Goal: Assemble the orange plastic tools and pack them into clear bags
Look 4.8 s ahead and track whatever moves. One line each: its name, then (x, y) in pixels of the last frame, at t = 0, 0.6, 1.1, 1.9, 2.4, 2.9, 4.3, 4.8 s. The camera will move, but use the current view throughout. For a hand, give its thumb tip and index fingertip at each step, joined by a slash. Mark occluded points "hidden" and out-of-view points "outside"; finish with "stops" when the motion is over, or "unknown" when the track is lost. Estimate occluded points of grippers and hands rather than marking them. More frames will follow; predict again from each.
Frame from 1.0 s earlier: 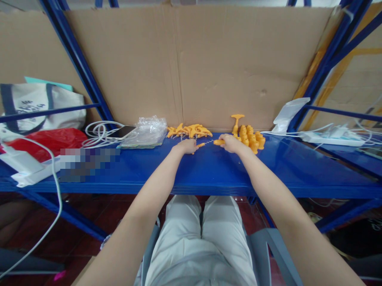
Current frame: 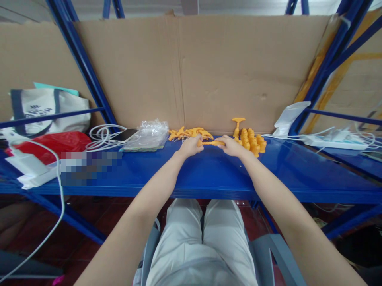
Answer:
right hand: (219, 145)/(212, 142) (219, 143)/(216, 139) (219, 136)/(221, 143) (218, 135)/(218, 139) (217, 139)/(220, 144) (219, 135)/(219, 142) (216, 139)/(218, 142) (211, 146)/(208, 145)

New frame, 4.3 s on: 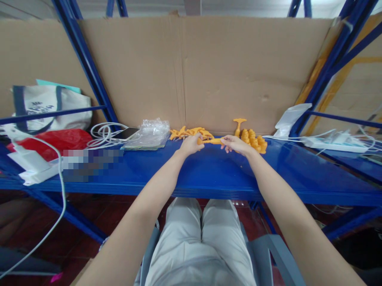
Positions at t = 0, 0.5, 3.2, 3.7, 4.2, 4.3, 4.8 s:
orange T-handle corkscrew: (203, 141) (204, 142) (231, 123) stops
orange bell-shaped sleeve: (217, 141) (217, 144) (230, 133) stops
right hand: (218, 139)/(219, 142) (212, 146)/(209, 145) (225, 135)/(228, 133) (226, 149)/(220, 145) (219, 152)/(222, 148) (219, 152)/(221, 150) (220, 148)/(222, 145)

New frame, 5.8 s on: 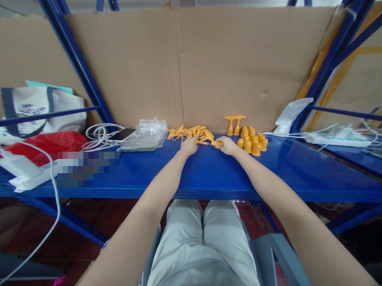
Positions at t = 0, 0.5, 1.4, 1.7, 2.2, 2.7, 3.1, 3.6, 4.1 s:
right hand: (215, 146)/(213, 143) (220, 144)/(218, 141) (216, 145)/(211, 138) (217, 142)/(216, 137) (214, 137)/(218, 143) (215, 134)/(217, 140) (222, 132)/(220, 137) (214, 134)/(216, 138) (217, 131)/(221, 143)

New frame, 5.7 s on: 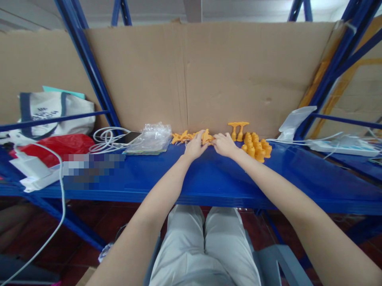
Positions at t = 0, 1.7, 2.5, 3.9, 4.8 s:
orange T-handle corkscrew: (206, 137) (229, 127) stops
orange bell-shaped sleeve: (214, 141) (228, 136) stops
orange bell-shaped sleeve: hidden hidden (240, 152) (222, 148) (222, 146)
left hand: (206, 144)/(206, 132) (205, 150)/(208, 150) (203, 155)/(211, 154) (206, 152)/(206, 149) (205, 149)/(206, 143)
right hand: (214, 143)/(210, 144) (231, 134)/(229, 130) (233, 149)/(239, 147) (221, 151)/(216, 146) (223, 140)/(225, 147)

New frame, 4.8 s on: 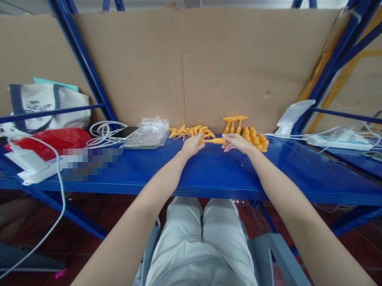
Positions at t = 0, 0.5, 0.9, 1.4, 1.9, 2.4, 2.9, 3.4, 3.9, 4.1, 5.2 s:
orange T-handle corkscrew: (205, 141) (205, 140) (205, 140) (205, 140) (204, 139) (206, 143) (229, 125) (226, 122) (223, 120) stops
orange bell-shaped sleeve: (219, 141) (219, 139) (219, 140) (218, 140) (218, 139) (215, 147) (225, 140) (222, 135) (219, 131) stops
left hand: (203, 143)/(204, 138) (203, 143)/(203, 137) (203, 143)/(204, 137) (203, 142)/(204, 137) (202, 142)/(204, 137) (207, 145)/(208, 138) (198, 145)/(200, 144) (198, 145)/(196, 145) (199, 145)/(197, 145) (199, 145)/(197, 145) (196, 142)/(196, 138)
right hand: (220, 134)/(222, 141) (220, 140)/(220, 138) (219, 136)/(219, 142) (217, 137)/(217, 143) (215, 139)/(216, 136) (209, 151)/(206, 149) (224, 136)/(222, 131) unknown

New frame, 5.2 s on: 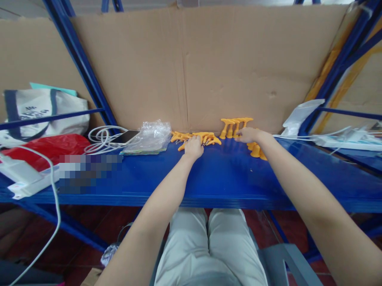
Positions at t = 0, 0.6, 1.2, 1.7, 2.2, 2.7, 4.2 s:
orange T-handle corkscrew: hidden hidden (199, 138) (202, 130) (199, 132) (209, 151) (212, 146)
orange bell-shaped sleeve: hidden hidden (250, 151) (239, 152) (232, 149) (230, 148) (226, 145)
left hand: (200, 145)/(200, 141) (201, 145)/(201, 137) (199, 142)/(202, 141) (198, 135)/(202, 132) (203, 140)/(206, 133) (211, 152)/(209, 152) (209, 147)/(210, 147)

